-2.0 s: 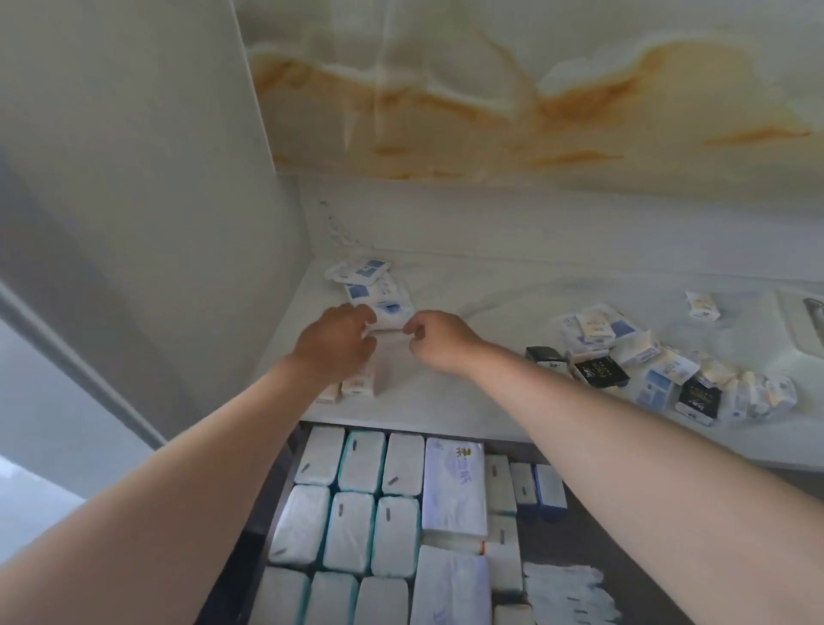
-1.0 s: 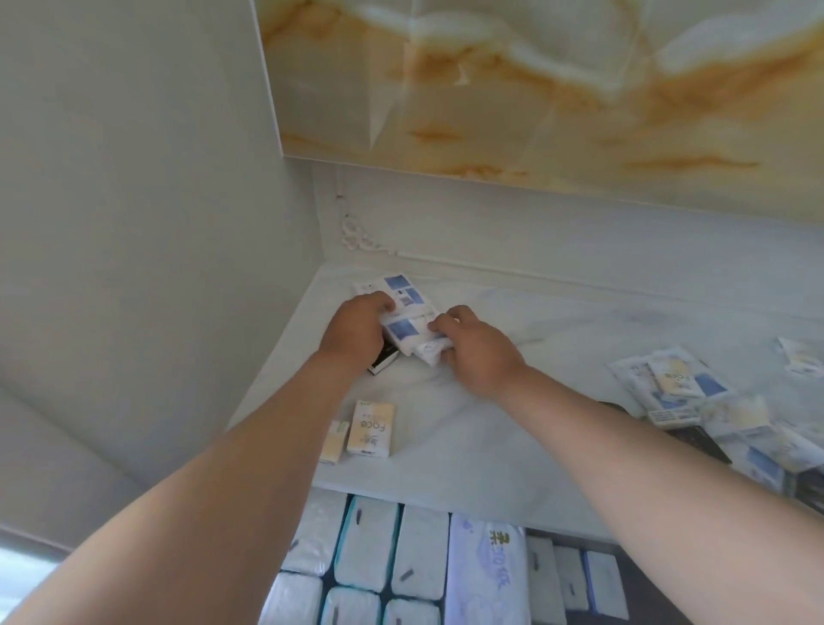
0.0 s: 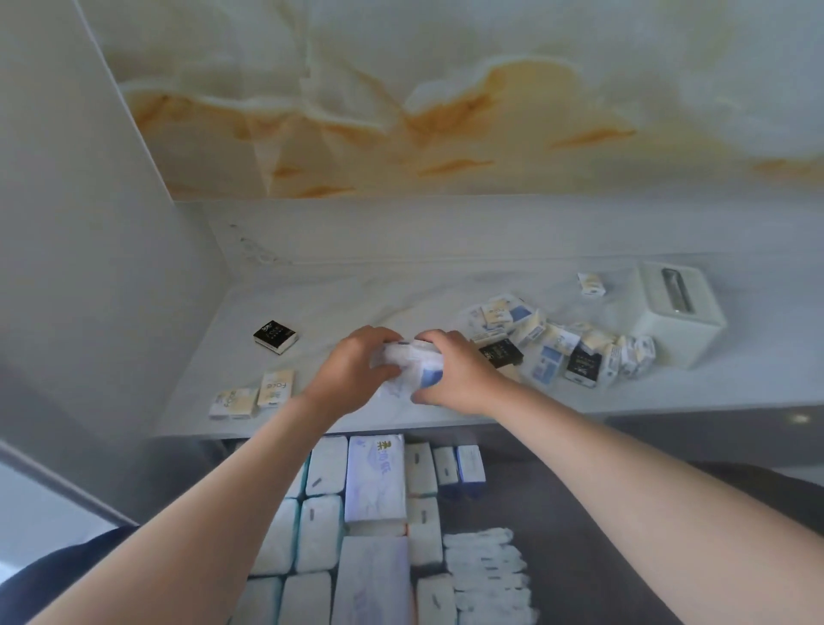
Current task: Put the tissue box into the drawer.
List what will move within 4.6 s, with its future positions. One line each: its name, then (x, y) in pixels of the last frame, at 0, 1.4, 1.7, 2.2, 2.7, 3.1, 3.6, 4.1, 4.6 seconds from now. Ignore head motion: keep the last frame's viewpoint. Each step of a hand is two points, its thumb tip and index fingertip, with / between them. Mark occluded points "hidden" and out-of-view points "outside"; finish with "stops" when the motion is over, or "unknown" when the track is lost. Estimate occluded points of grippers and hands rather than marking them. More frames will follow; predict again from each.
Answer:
bunch of white and blue wipe packs: (412, 363) (474, 486) (477, 499) (482, 514) (472, 507) stops
black pocket tissue pack: (453, 348) (453, 348) (453, 348) (453, 348) (453, 348) (453, 348) (442, 350) (328, 365) (268, 377)
beige pocket tissue pack: (508, 383) (508, 383) (508, 383) (508, 383) (508, 383) (508, 383) (485, 362) (407, 363) (272, 372)
beige pocket tissue pack: (233, 403) (233, 403) (233, 403) (233, 403) (233, 403) (233, 403) (233, 403) (233, 403) (289, 392)
left hand: (396, 370)/(400, 344) (455, 505)/(468, 459) (475, 510)/(473, 464) (473, 516)/(479, 472) (476, 434)/(485, 411) (441, 361)/(466, 330) (436, 352)/(443, 332) (323, 346)/(314, 348) (245, 376)/(248, 386)
right hand: (412, 394)/(417, 338) (482, 515)/(484, 464) (503, 538)/(489, 532) (498, 512)/(496, 519) (494, 411)/(496, 425) (507, 372)/(517, 353) (471, 365)/(482, 349) (404, 372)/(400, 347) (274, 403)/(266, 347)

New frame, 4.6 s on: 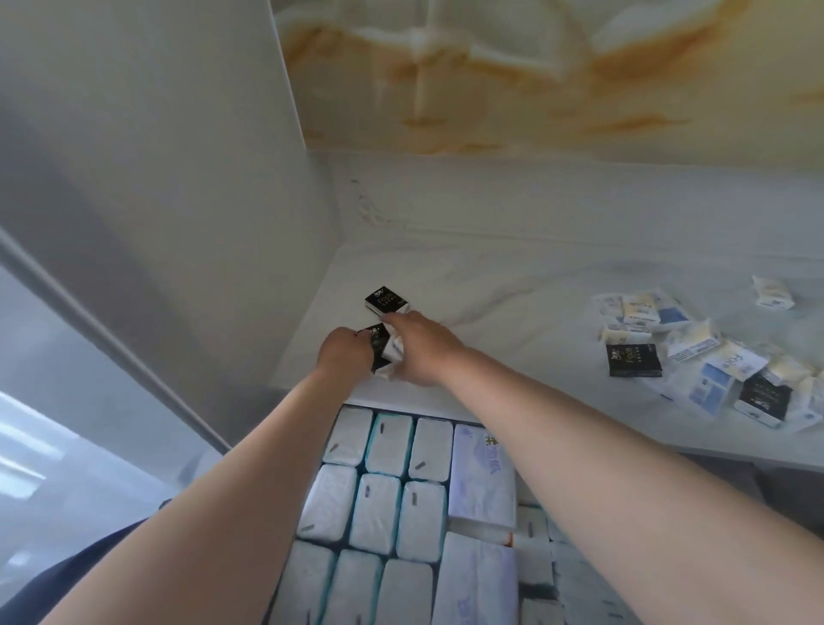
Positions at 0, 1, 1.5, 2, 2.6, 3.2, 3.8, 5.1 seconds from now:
black pocket tissue pack: (376, 345) (492, 325) (498, 335) stops
beige pocket tissue pack: (393, 344) (587, 377) (705, 515) (709, 527) (686, 502) (674, 525) hidden (683, 521)
beige pocket tissue pack: (385, 369) (567, 387) (708, 532) (703, 555) (670, 586) (670, 586) (651, 564) hidden
beige pocket tissue pack: (407, 366) (521, 363) (624, 466) (660, 512) (646, 511) (655, 504) (665, 496) hidden
left hand: (358, 342)/(358, 352) (515, 382)/(528, 351) (642, 491)/(624, 441) (645, 498)/(642, 480) (632, 502)/(647, 487) (694, 574)/(655, 515) (642, 504)/(653, 467) unknown
right hand: (388, 376)/(382, 315) (564, 398)/(554, 353) (667, 527)/(647, 485) (679, 537)/(670, 504) (660, 509)/(659, 499) (648, 527)/(659, 534) (658, 581)/(650, 540) (664, 519)/(667, 536)

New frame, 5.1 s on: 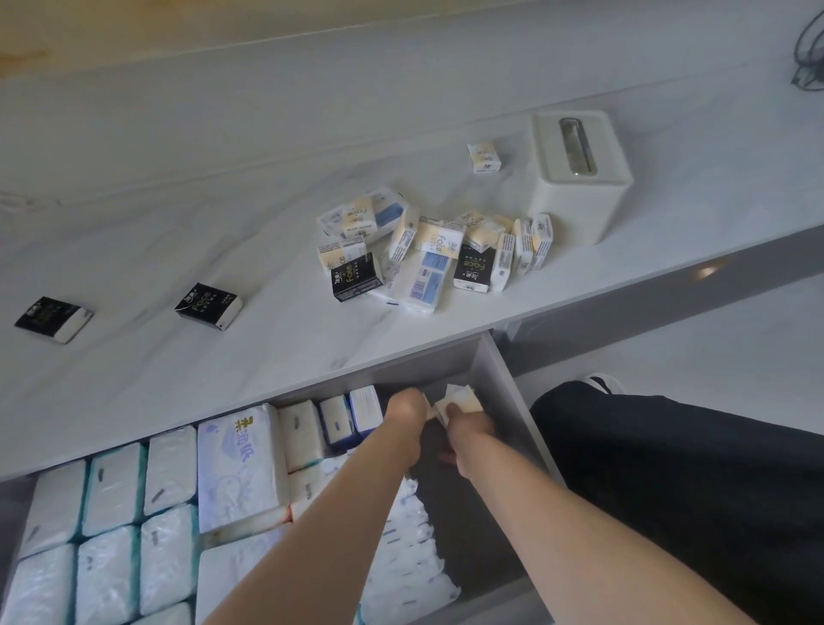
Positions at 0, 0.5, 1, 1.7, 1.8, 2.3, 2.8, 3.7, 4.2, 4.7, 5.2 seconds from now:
beige pocket tissue pack: (458, 402) (455, 387) (459, 379) (460, 380) (460, 380) (460, 380) (460, 380) hidden hidden hidden hidden
bunch of beige pocket tissue packs: (523, 247) (523, 247) (523, 247) (523, 247) (523, 247) (514, 234) (484, 218) (463, 362) (470, 388) (455, 390) (448, 385)
beige pocket tissue pack: hidden hidden hidden hidden hidden hidden hidden (405, 379) (435, 410) (423, 404) (429, 396)
right hand: (447, 406)/(457, 417) (451, 406)/(443, 409) (453, 406)/(441, 394) (483, 309)/(480, 308) (489, 274)/(512, 253) (480, 262)/(503, 224) (486, 234)/(488, 203) (467, 375)/(443, 358) (471, 392)/(469, 389) (447, 393)/(435, 393) (431, 409)/(423, 408)

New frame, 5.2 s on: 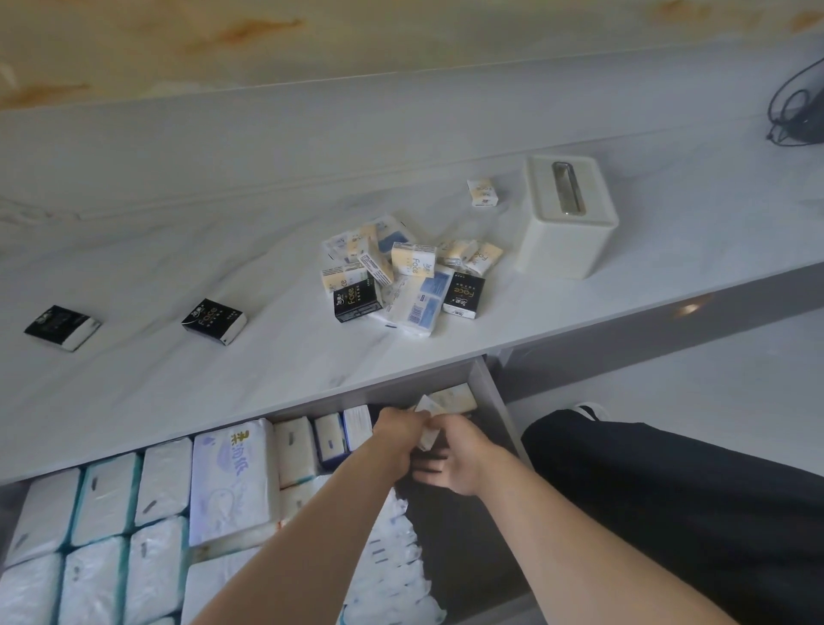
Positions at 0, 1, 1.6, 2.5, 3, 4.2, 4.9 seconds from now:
beige pocket tissue pack: (422, 417) (425, 414) (428, 402) (432, 412) (430, 412) (418, 415) (418, 415)
beige pocket tissue pack: (413, 259) (413, 259) (413, 259) (413, 259) (413, 259) (433, 222) (428, 379)
pair of beige pocket tissue packs: (472, 255) (472, 255) (472, 255) (472, 255) (472, 255) (471, 250) (453, 251)
left hand: (429, 416)/(423, 421) (422, 400)/(409, 406) (416, 428)/(428, 402) (415, 421)/(432, 398) (428, 432)/(434, 408) (406, 253)/(422, 227) (429, 395)/(422, 349)
right hand: (424, 430)/(416, 429) (446, 442)/(429, 423) (439, 429)/(417, 430) (457, 445)/(460, 390) (461, 411)/(449, 394) (490, 262)/(473, 228) (471, 270)/(466, 229)

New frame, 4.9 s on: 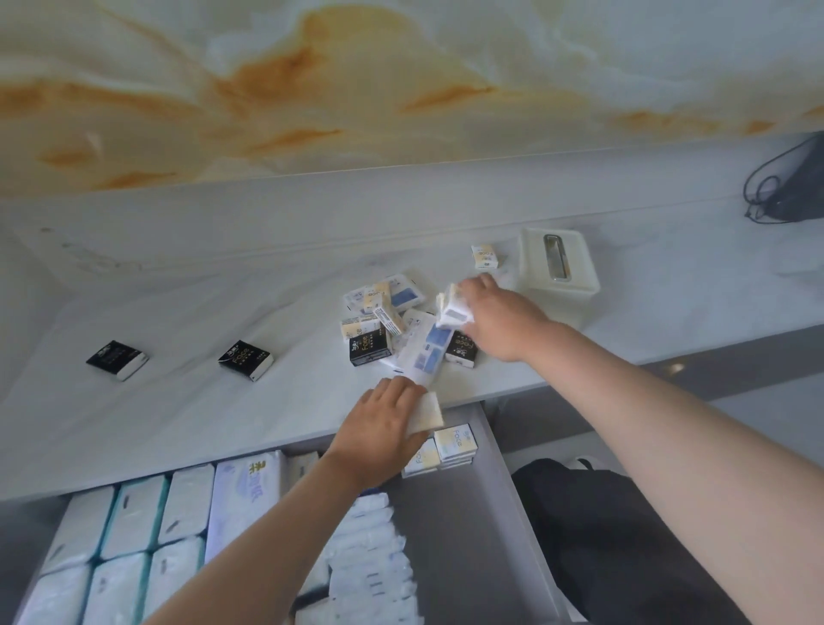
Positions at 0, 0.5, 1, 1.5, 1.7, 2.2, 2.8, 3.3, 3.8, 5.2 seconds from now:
beige pocket tissue pack: (425, 412) (425, 453) (423, 452) (422, 451) (421, 450) (421, 456) (424, 446) stops
pair of beige pocket tissue packs: (453, 308) (454, 437) (447, 442) (439, 446) (439, 445) (437, 452) (438, 442) (447, 438) (459, 438) (459, 438)
beige pocket tissue pack: (484, 256) (484, 256) (484, 256) (484, 256) (484, 256) (484, 256) (484, 256) (484, 256) (484, 256) (373, 271)
bunch of beige pocket tissue packs: (362, 326) (362, 326) (362, 326) (362, 326) (362, 326) (362, 326) (362, 326) (362, 326) hidden (355, 307)
left hand: (429, 434)/(424, 392) (412, 468)/(414, 444) (409, 466)/(423, 437) (401, 466)/(411, 435) (411, 467)/(407, 438) (408, 461)/(402, 433) (391, 469)/(408, 442) (418, 465)/(425, 442) (399, 324)/(415, 307) (370, 319)/(363, 293)
right hand: (468, 325)/(465, 290) (475, 450)/(465, 423) (496, 463)/(479, 447) (502, 490)/(468, 458) (486, 490)/(455, 459) (466, 492)/(455, 454) (483, 474)/(462, 453) (458, 445)/(448, 433) (459, 330)/(453, 321) (371, 287)/(366, 260)

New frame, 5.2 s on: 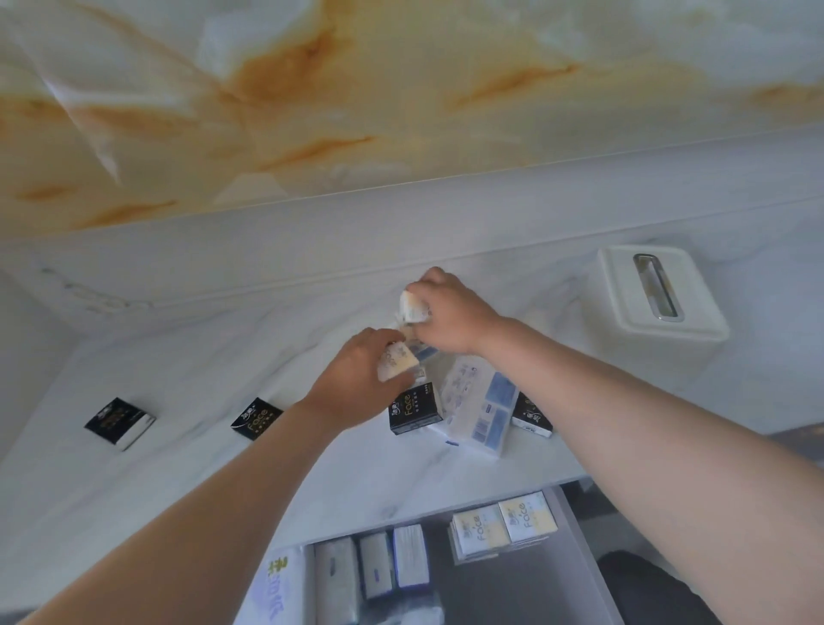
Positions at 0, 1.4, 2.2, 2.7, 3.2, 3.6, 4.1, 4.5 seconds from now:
beige pocket tissue pack: (415, 307) (423, 469) (444, 512) (528, 550) (521, 522) (522, 512) (522, 511) (523, 518)
bunch of beige pocket tissue packs: (395, 361) (372, 427) (397, 561) (485, 559) (487, 534) (483, 530) (488, 522) (494, 557)
left hand: (414, 373)/(404, 338) (372, 450)/(357, 407) (388, 606)/(402, 540) (486, 593)/(483, 527) (480, 567)/(483, 536) (472, 564)/(483, 518) (488, 580)/(479, 545) (504, 600)/(485, 569)
right hand: (413, 328)/(406, 292) (446, 473)/(398, 450) (462, 529)/(429, 476) (563, 562)/(522, 514) (564, 558)/(532, 507) (588, 573)/(561, 547) (584, 591)/(556, 522) (591, 603)/(562, 535)

